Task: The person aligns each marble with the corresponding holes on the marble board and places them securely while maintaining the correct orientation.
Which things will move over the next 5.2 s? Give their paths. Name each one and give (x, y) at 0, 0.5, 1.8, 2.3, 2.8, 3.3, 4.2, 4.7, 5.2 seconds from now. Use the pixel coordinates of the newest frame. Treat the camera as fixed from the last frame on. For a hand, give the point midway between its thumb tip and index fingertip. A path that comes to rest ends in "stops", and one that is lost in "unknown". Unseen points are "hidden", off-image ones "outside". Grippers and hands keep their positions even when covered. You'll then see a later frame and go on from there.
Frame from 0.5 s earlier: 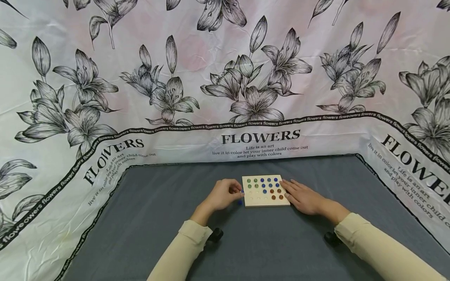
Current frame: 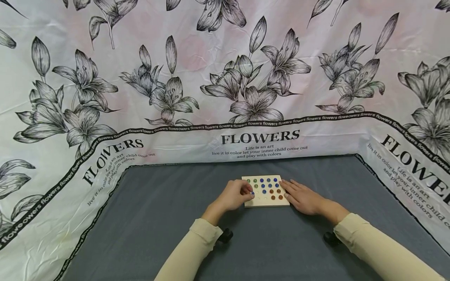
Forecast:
blue glass marble: (252, 194) (261, 197) (266, 197) stops
left hand: (257, 194) (266, 197) (269, 195) (257, 190) (243, 194) (241, 200) stops

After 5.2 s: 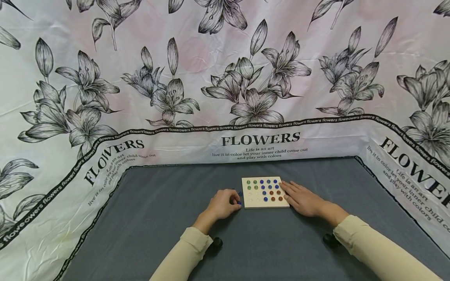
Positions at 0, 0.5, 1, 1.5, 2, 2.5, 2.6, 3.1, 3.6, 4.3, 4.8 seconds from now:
blue glass marble: (239, 203) (238, 202) (238, 198) (239, 196) (244, 194) (249, 192) (249, 192) (253, 192) (256, 193) stops
left hand: (244, 203) (242, 203) (243, 199) (244, 196) (249, 193) (253, 192) (254, 192) (258, 192) stops

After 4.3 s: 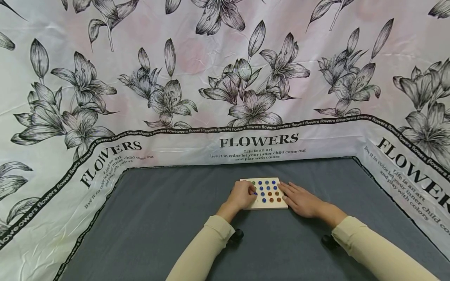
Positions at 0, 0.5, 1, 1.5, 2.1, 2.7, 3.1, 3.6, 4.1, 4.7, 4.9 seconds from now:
left hand: (258, 193) (257, 191) (251, 188) (244, 188) (237, 187) stops

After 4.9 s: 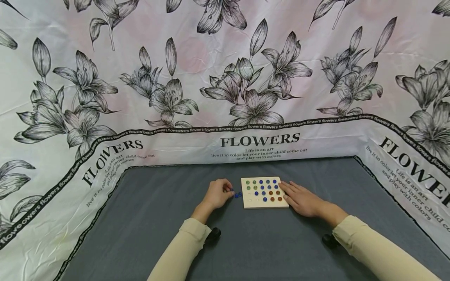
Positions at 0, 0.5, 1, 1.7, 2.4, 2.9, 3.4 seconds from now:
blue glass marble: (232, 190) (234, 192) (239, 196) (249, 198) (257, 198) stops
left hand: (237, 190) (239, 191) (244, 195) (255, 198) (261, 197) (260, 196) (249, 192)

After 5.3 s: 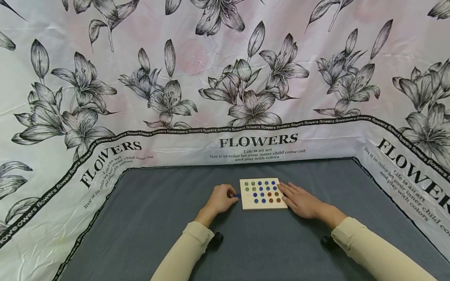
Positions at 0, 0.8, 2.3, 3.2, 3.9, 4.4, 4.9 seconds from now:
blue glass marble: (236, 196) (236, 194) (247, 195) stops
left hand: (240, 196) (241, 193) (251, 194) (243, 194) (243, 195) (243, 195) (249, 199)

